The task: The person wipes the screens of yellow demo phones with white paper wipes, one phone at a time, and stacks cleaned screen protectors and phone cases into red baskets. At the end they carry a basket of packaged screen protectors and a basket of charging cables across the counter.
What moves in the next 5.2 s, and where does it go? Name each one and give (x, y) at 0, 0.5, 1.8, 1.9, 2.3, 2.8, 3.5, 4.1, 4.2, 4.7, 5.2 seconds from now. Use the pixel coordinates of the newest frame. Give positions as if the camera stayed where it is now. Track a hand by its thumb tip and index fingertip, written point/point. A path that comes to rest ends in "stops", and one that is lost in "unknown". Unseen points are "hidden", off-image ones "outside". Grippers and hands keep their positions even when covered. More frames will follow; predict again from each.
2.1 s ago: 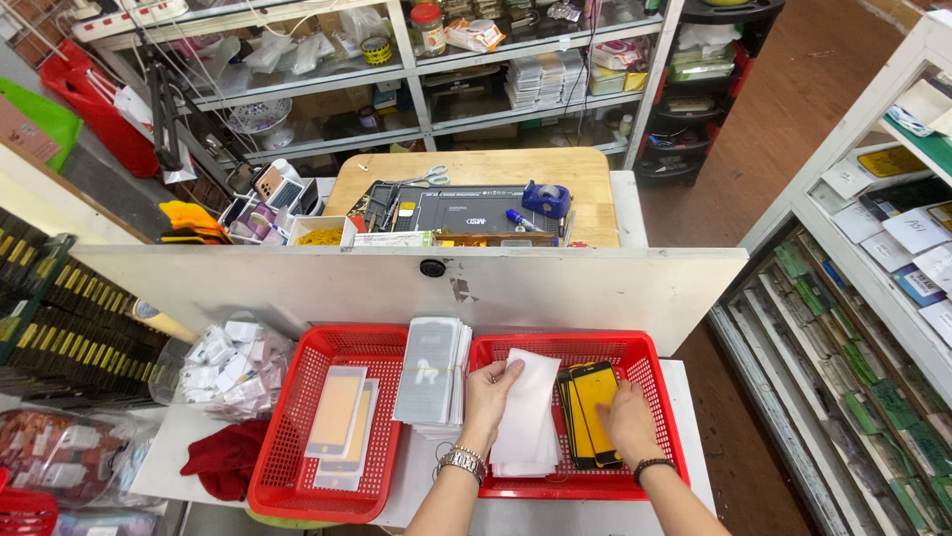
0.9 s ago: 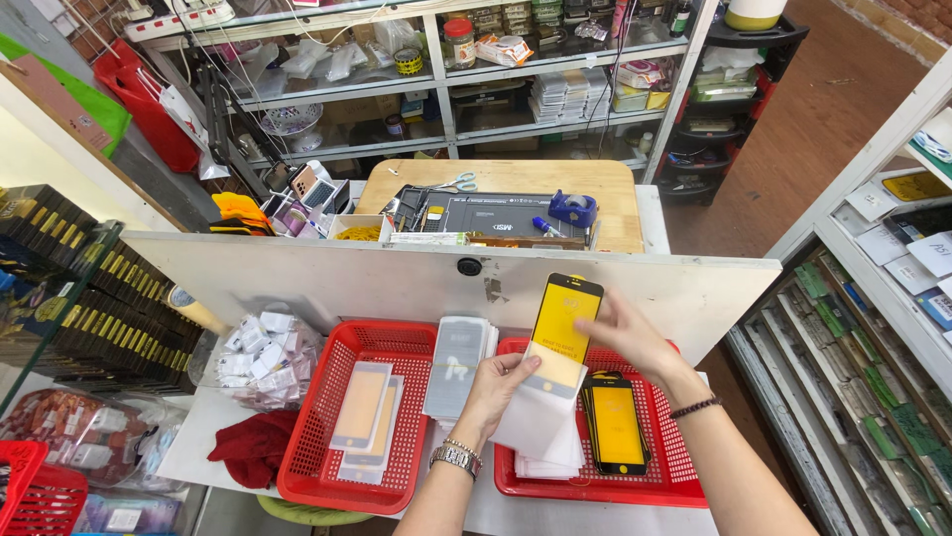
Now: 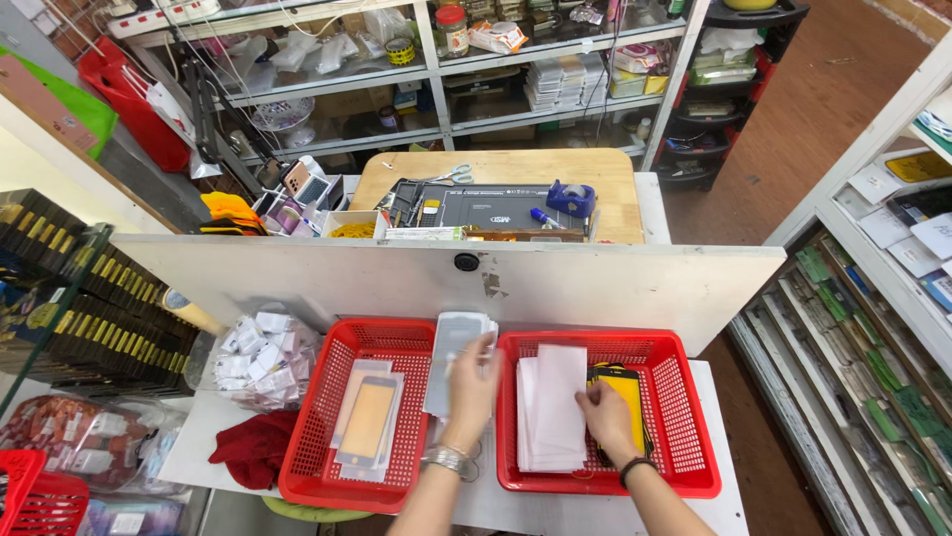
yellow screen protector: (623, 412) (615, 411) (542, 365) (498, 409) (378, 426) (378, 426) (378, 426) (378, 426) (378, 426) (378, 426) hidden
white translucent sleeve: (561, 399) (544, 406) (527, 410) (498, 406) (378, 426) (378, 426) (378, 426) (378, 426) (378, 426) (378, 426) hidden
yellow screen protector: hidden hidden (621, 415) (621, 415) (621, 415) (621, 415) (628, 365) (580, 335) (565, 349) (459, 400) (359, 421)
white translucent sleeve: hidden hidden hidden hidden (549, 407) (556, 391) (538, 406) (542, 412) (541, 421) (459, 400) (359, 418)
left hand: (496, 352)/(488, 337) (538, 373)/(534, 372) (536, 357)/(538, 355) (509, 348)/(509, 347) (397, 351)/(355, 330) (543, 363)/(529, 362) (551, 386)/(549, 380) (550, 378)/(553, 375) (553, 383)/(554, 385) (456, 354)/(454, 359) (443, 353)/(432, 338)
right hand: (572, 389)/(586, 392) (601, 406)/(638, 393) (559, 308)/(546, 303) (533, 341)/(520, 329) (553, 419)/(588, 406) (582, 393)/(577, 396) (641, 350)/(650, 343) (603, 336)/(602, 322) (594, 335)/(593, 307) (569, 339)/(572, 335) (578, 404)/(590, 405)

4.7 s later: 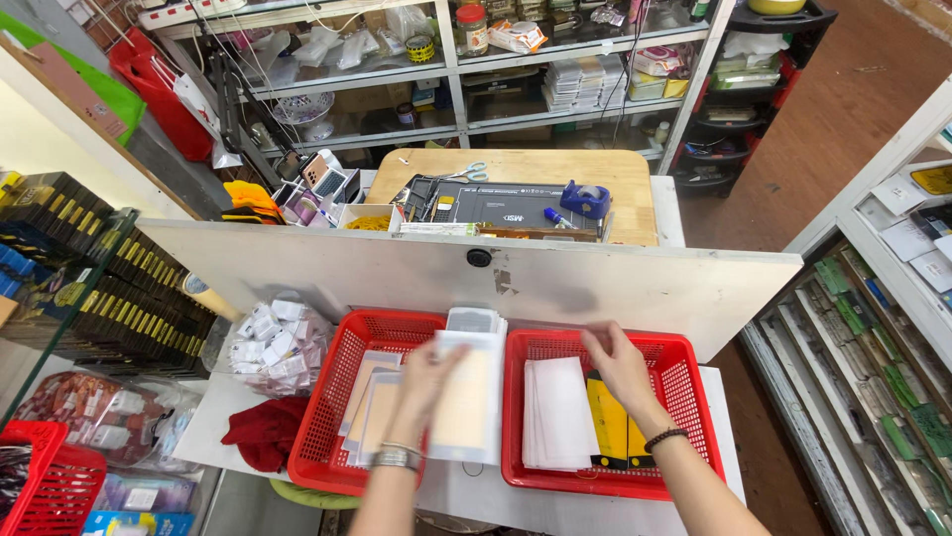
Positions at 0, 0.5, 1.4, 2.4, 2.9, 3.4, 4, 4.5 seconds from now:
yellow screen protector: (466, 396) (367, 412) (367, 412) (367, 412) (367, 412) hidden hidden hidden
white translucent sleeve: (466, 396) (367, 409) (367, 409) (367, 409) (367, 409) hidden hidden hidden
yellow screen protector: hidden (620, 406) (619, 418) (602, 317) (559, 365) (379, 415) (361, 421) (361, 421)
white translucent sleeve: (562, 408) (574, 400) (533, 391) (547, 386) (542, 413) (379, 415) (361, 421) (361, 421)
yellow screen protector: hidden hidden hidden (651, 425) (651, 425) (651, 425) (651, 425) (620, 417)
white translucent sleeve: hidden hidden hidden hidden hidden (557, 416) (564, 392) (538, 385)
left hand: (465, 351)/(462, 355) (451, 349)/(441, 334) (539, 366)/(536, 366) (550, 369)/(548, 372) (548, 357)/(552, 358) (400, 356)/(361, 332) (552, 362)/(557, 359) (529, 359)/(534, 362)
right hand: (578, 340)/(581, 337) (584, 407)/(596, 408) (622, 398)/(645, 407) (628, 321)/(636, 297) (590, 310)/(579, 304) (549, 421)/(588, 405) (594, 379)/(576, 379) (606, 421)/(624, 391)

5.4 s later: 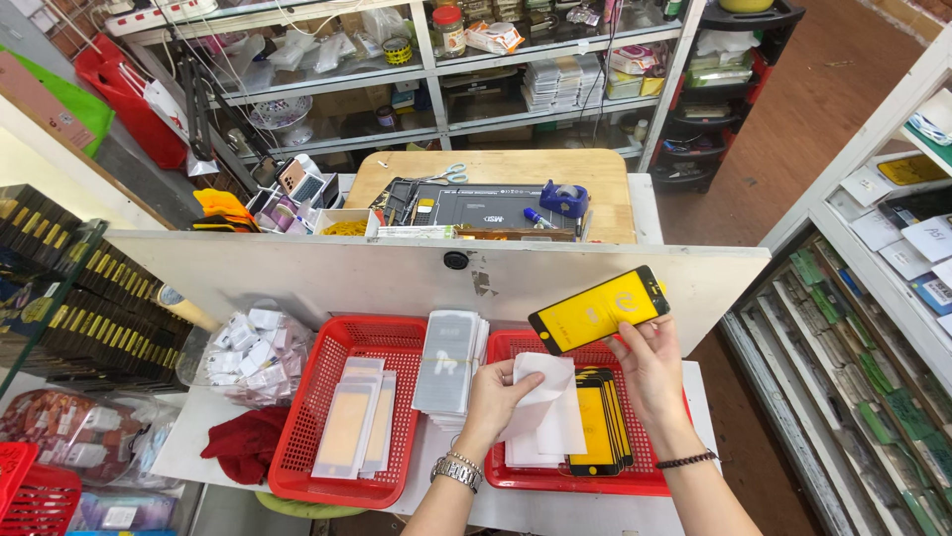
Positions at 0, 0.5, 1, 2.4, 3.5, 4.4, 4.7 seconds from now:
yellow screen protector: (598, 310) (592, 315) (548, 347) (366, 423) stops
white translucent sleeve: (537, 393) (536, 383) (533, 408) (366, 423) stops
yellow screen protector: (592, 426) (592, 426) (592, 426) (592, 426) (620, 395) (628, 308) (606, 318)
white translucent sleeve: hidden hidden hidden (560, 402) (524, 393) (536, 395) (538, 390)
left hand: (540, 377)/(540, 371) (534, 369)/(536, 370) (539, 367)/(546, 371) (372, 361)/(312, 341) (531, 379)/(529, 373) (540, 382)/(519, 397) (546, 378)/(520, 394)
right hand: (625, 323)/(638, 304) (618, 330)/(627, 305) (566, 309)/(558, 288) (559, 422)/(596, 385) (621, 378)/(637, 364) (640, 320)/(645, 293) (618, 328)/(625, 298)

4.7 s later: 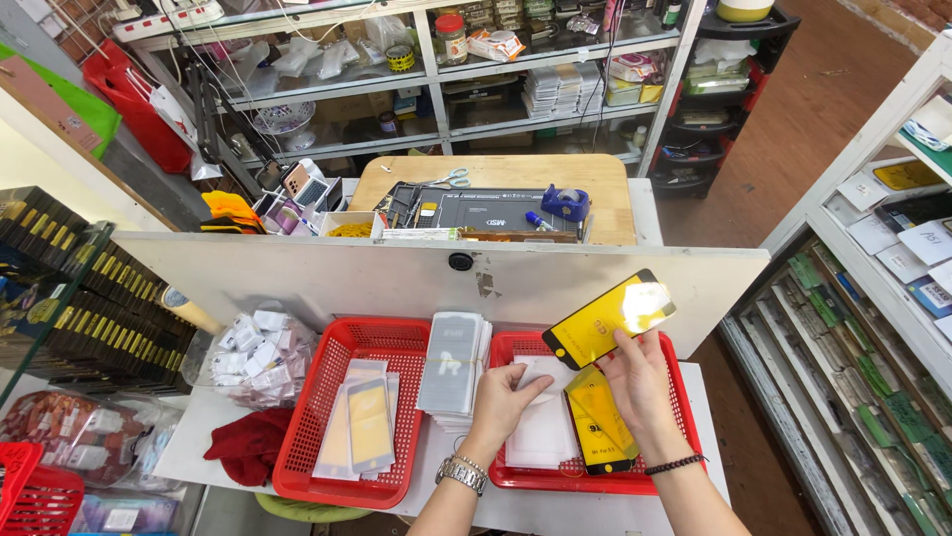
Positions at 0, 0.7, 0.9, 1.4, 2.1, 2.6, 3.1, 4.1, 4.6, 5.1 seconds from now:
yellow screen protector: (608, 319) (512, 419) (415, 392) (349, 421) stops
white translucent sleeve: (541, 392) (512, 419) (415, 392) (349, 421) stops
yellow screen protector: (602, 408) (602, 408) (602, 408) (602, 408) (613, 397) (598, 311) (558, 333) (553, 336) (581, 357) (565, 407)
white translucent sleeve: hidden hidden (537, 408) (544, 394) (528, 411) (540, 395) (527, 417) (516, 424) (516, 425) (508, 414)
left hand: (549, 379)/(523, 396) (520, 362)/(525, 365) (411, 346)/(412, 349) (494, 365)/(490, 377) (522, 372)/(526, 376) (553, 389)/(549, 388) (537, 380)/(541, 378) (534, 380)/(537, 380) (540, 392)/(537, 387) (532, 384)/(529, 383)
right hand: (620, 329)/(627, 300) (546, 342)/(537, 336) (569, 355)/(576, 348) (557, 408)/(566, 411) (608, 414)/(614, 405) (599, 328)/(594, 311) (574, 342)/(568, 329) (568, 300)/(569, 277) (570, 332)/(557, 325) (544, 381)/(534, 375)

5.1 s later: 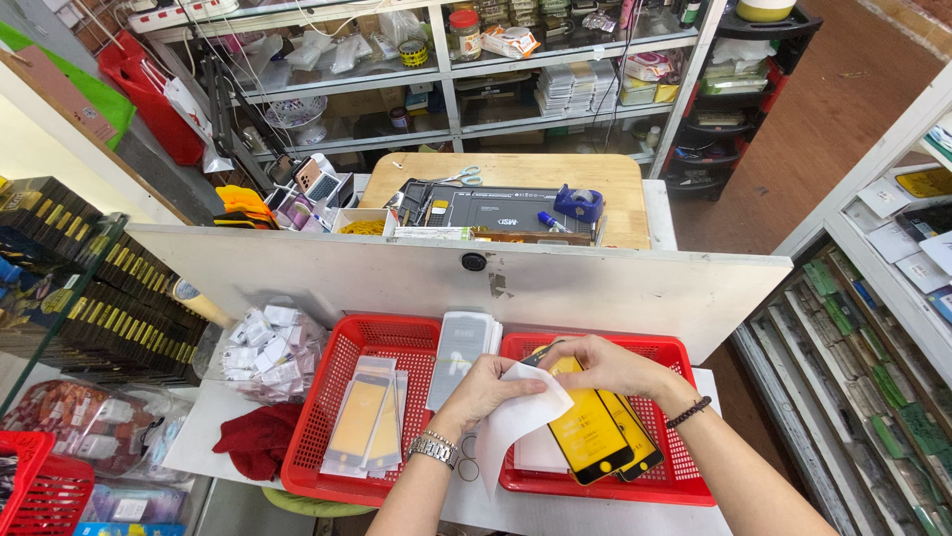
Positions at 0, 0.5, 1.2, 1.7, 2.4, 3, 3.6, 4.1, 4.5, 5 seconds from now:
yellow screen protector: (582, 415) (559, 390) (592, 304) (571, 306) (573, 340) (594, 287) (562, 307) (541, 309) (537, 299) (528, 313)
white translucent sleeve: (518, 417) (527, 426) (528, 412) (533, 409) (521, 397) (528, 379) (529, 388) (494, 407) stops
left hand: (542, 386)/(539, 385) (551, 395)/(547, 396) (547, 380)/(544, 368) (550, 380)/(547, 367) (540, 376)/(530, 367) (526, 363)/(525, 361) (527, 361)/(530, 361) (501, 364)/(503, 367) (499, 366)/(504, 367) (504, 362)/(510, 361)
right hand: (554, 384)/(543, 378) (532, 394)/(529, 372) (627, 288)/(627, 270) (606, 293)/(607, 276) (570, 317)/(564, 310) (624, 279)/(613, 266) (599, 284)/(599, 262) (566, 284)/(570, 247) (552, 267)/(543, 234) (558, 285)/(563, 251)

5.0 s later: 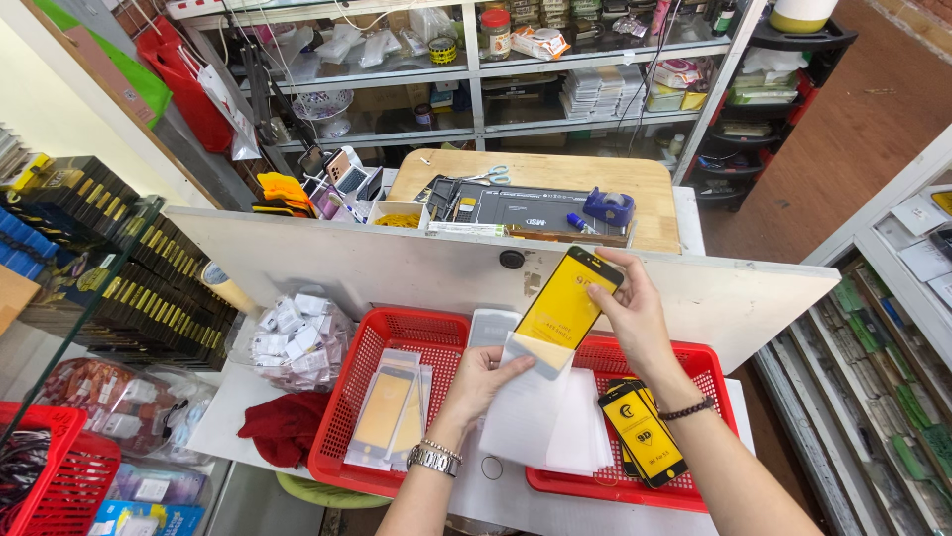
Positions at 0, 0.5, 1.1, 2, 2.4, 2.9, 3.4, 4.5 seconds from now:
yellow screen protector: (564, 313) (467, 382) (386, 399) (386, 399) (386, 399) (386, 399) (386, 399) hidden
white translucent sleeve: (527, 402) (467, 382) (386, 399) (386, 399) (386, 399) (386, 399) (386, 399) hidden
yellow 9D screen protector: (644, 435) (644, 435) (644, 435) (634, 430) (658, 342) (657, 317) (554, 397) (379, 401)
white translucent sleeve: hidden (570, 414) (570, 414) (571, 408) (576, 403) (585, 393) (551, 394) (379, 401)
white translucent sleeve: hidden hidden hidden hidden hidden hidden (589, 424) (559, 404)
left hand: (531, 361)/(536, 361) (465, 334)/(467, 337) (549, 384)/(542, 368) (559, 380)/(562, 384) (570, 388)/(568, 384) (573, 373)/(576, 374) (539, 347)/(546, 353) (550, 371)/(553, 375)
right hand: (590, 286)/(596, 253) (568, 321)/(556, 302) (600, 407)/(607, 410) (617, 435)/(649, 401) (656, 351)/(662, 334) (653, 330)/(664, 290) (573, 322)/(561, 314) (622, 416)/(652, 394)

